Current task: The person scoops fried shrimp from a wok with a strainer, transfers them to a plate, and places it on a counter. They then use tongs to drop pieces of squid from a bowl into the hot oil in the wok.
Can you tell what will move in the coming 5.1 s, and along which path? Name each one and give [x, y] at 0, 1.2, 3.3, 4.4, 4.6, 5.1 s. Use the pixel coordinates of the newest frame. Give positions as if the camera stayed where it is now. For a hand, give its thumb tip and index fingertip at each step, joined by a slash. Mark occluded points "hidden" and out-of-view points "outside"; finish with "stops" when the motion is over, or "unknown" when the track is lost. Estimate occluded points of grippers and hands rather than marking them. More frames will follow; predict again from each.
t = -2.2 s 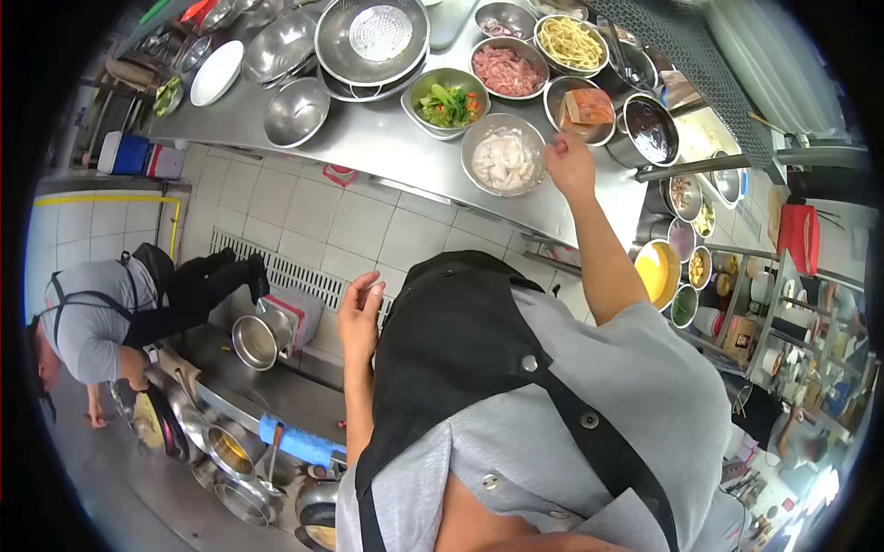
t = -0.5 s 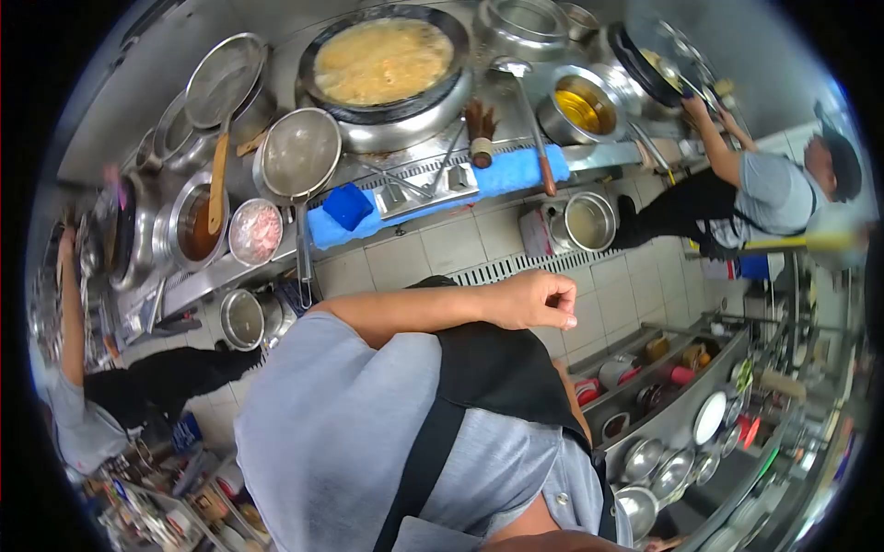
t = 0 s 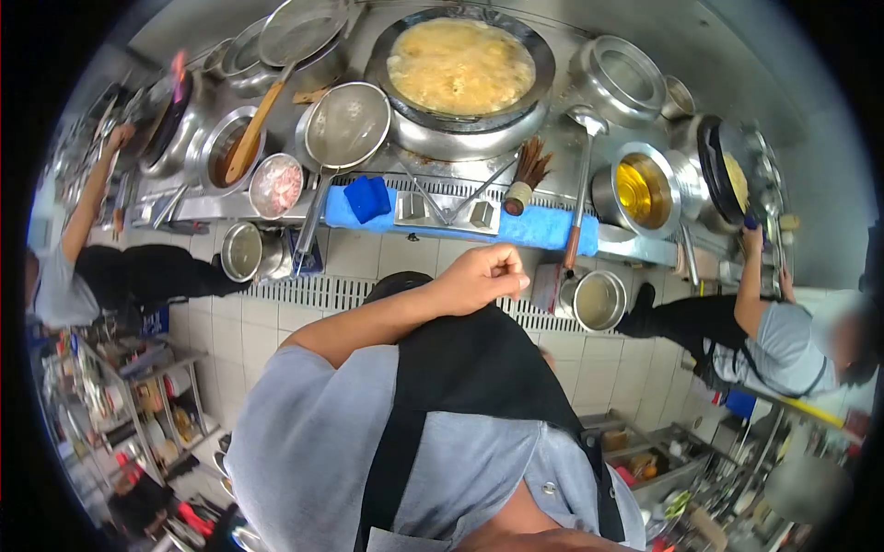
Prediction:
long steel ladle with brown grip: [581, 179] [581, 179] [581, 179] [587, 177] [592, 174] [490, 141]
left hand: [526, 285]/[509, 288] [253, 141]/[253, 144] [250, 192]/[277, 183] [341, 383]/[340, 377] [321, 385]/[321, 378] [328, 348]/[326, 346]
right hand: [523, 341]/[525, 338] [511, 286]/[506, 280] [526, 364]/[531, 364] [567, 238]/[572, 237] [554, 266]/[558, 266] [531, 258]/[544, 222]

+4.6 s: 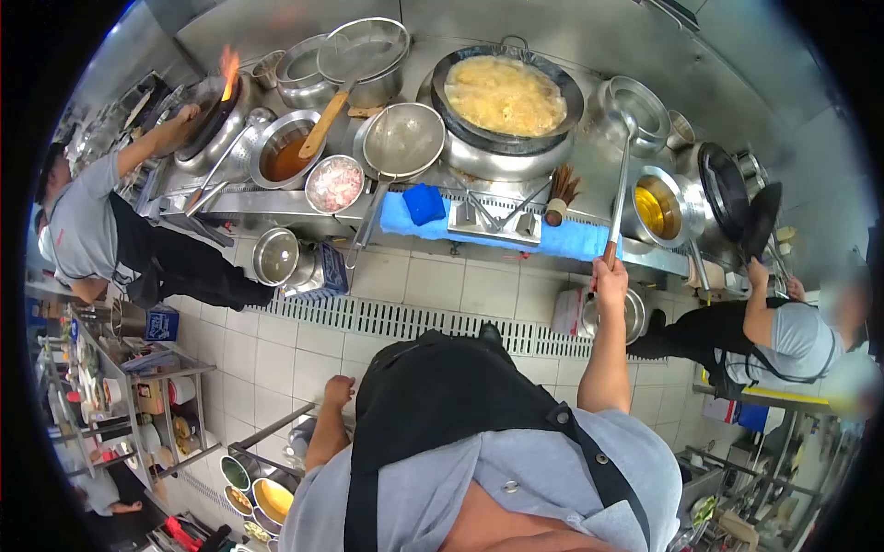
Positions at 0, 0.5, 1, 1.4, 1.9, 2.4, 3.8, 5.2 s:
long steel ladle with brown grip: [620, 186] [540, 153] [571, 125] [547, 145] [560, 153] [534, 137] [543, 109] [587, 198]
left hand: [354, 392]/[354, 384] [367, 352]/[363, 350] [358, 385]/[359, 375] [367, 372]/[362, 370] [364, 379]/[365, 371] [367, 359]/[365, 360] [374, 373]/[370, 369] [374, 309]/[388, 324]
right hand: [597, 259]/[599, 260] [589, 238]/[596, 211] [585, 183]/[593, 170] [575, 176]/[572, 173] [576, 205]/[576, 193] [578, 221]/[581, 195] [562, 171]/[569, 155] [551, 244]/[555, 237]

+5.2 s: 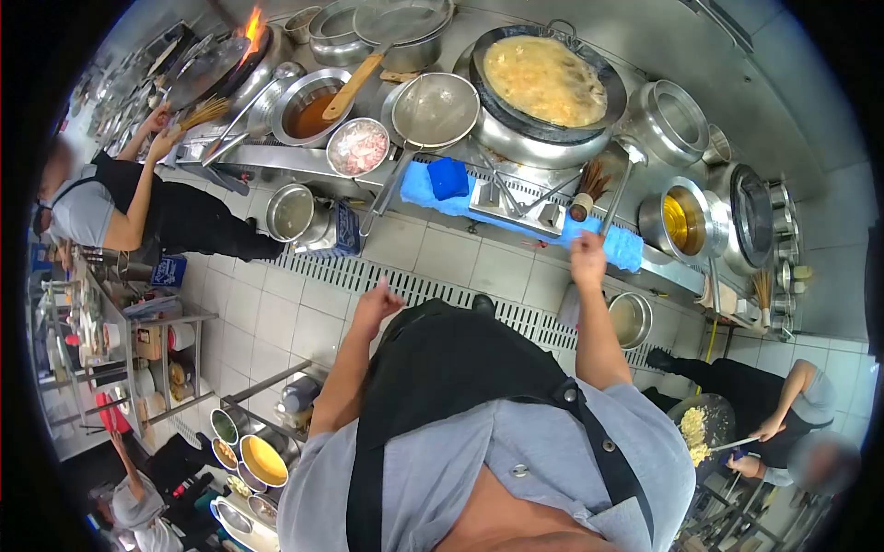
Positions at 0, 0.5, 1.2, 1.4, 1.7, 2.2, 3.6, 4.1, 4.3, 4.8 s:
left hand: [382, 280]/[396, 296] [407, 281]/[426, 286] [362, 382]/[374, 387] [400, 423]/[396, 422] [418, 506]/[413, 514] [424, 512]/[417, 530] [416, 511]/[417, 521] [419, 509]/[417, 518] stops
right hand: [573, 240]/[578, 233] [400, 322]/[396, 316] [423, 322]/[427, 319] [450, 313]/[455, 310] [500, 274]/[500, 272] [496, 262]/[497, 260] [494, 277]/[491, 270] [498, 277]/[497, 275] [496, 283]/[495, 280] [505, 280]/[502, 275]

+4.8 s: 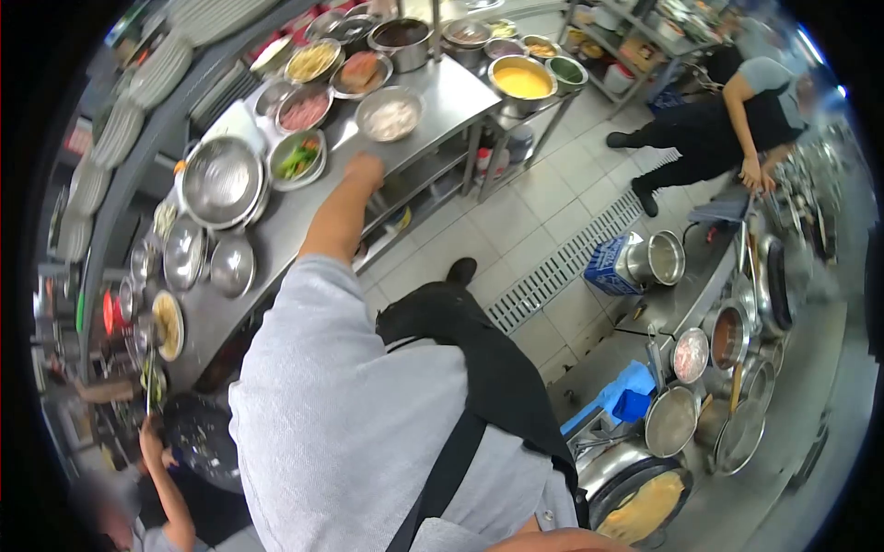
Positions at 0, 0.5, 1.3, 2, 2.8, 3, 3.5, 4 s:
steel bowl of white squid pieces: [389, 115] [389, 115] [389, 115] [389, 115] [378, 169] [351, 181] [289, 163] [290, 161]
steel bowl of green vegetables: [296, 159] [296, 159] [296, 159] [329, 139] [342, 122] [342, 122] [356, 122] [354, 126]
left hand: [374, 182]/[372, 173] [374, 181]/[363, 166] [296, 191]/[292, 195] [325, 164]/[315, 168] [336, 173]/[337, 178] [315, 195]/[315, 202] [282, 192]/[289, 195] [339, 150]/[344, 153]
right hand: [528, 402]/[529, 401] [549, 357]/[549, 355] [495, 244]/[497, 244] [438, 139]/[440, 144] [407, 159]/[408, 164] [380, 167]/[385, 172] [387, 128]/[395, 128] [392, 120]/[399, 118]

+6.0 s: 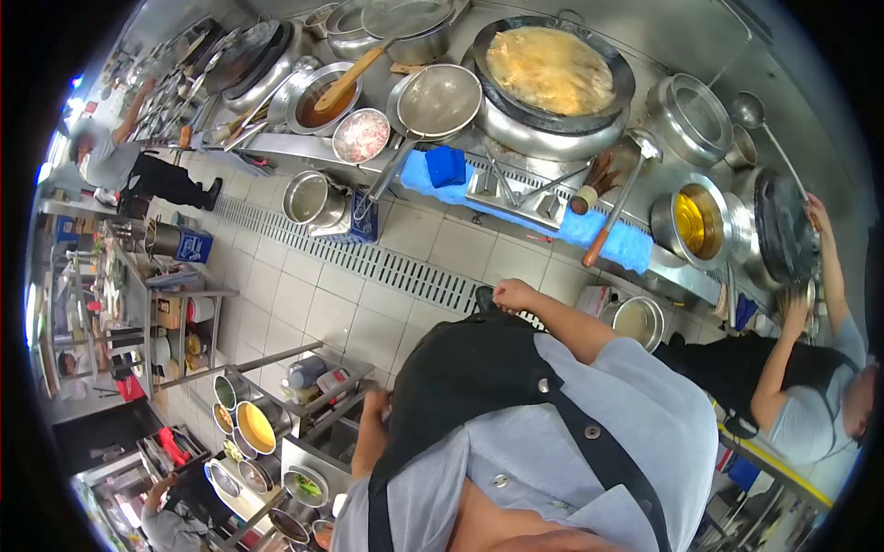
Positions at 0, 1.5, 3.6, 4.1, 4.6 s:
wire strainer with wooden handle: [401, 23] [538, 6] hidden hidden [558, 59]
left hand: [389, 390]/[390, 383] [328, 264]/[331, 266] unknown
right hand: [495, 302]/[498, 305] [522, 130]/[539, 110] unknown

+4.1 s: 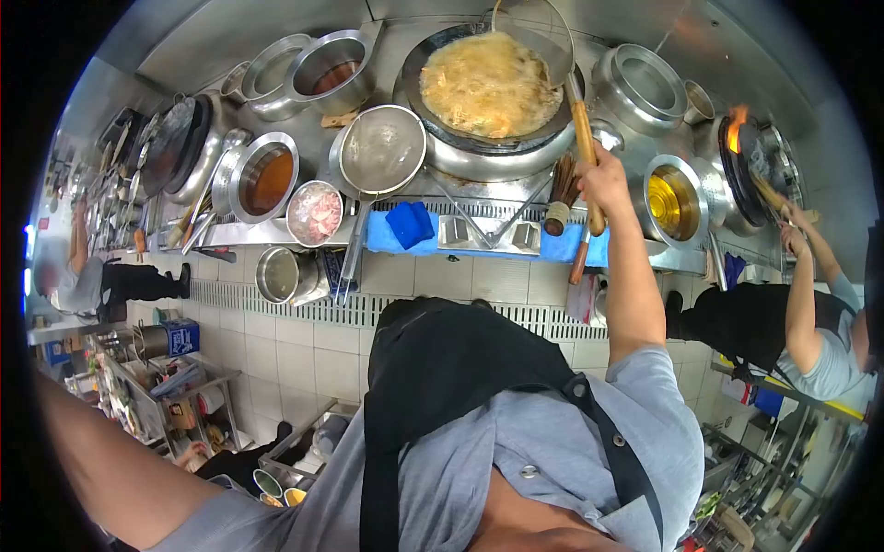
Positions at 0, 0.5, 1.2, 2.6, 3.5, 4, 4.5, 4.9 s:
wire strainer with wooden handle: hidden [500, 80] [552, 73] [558, 76] [385, 50] [167, 175] [170, 184] [172, 168]

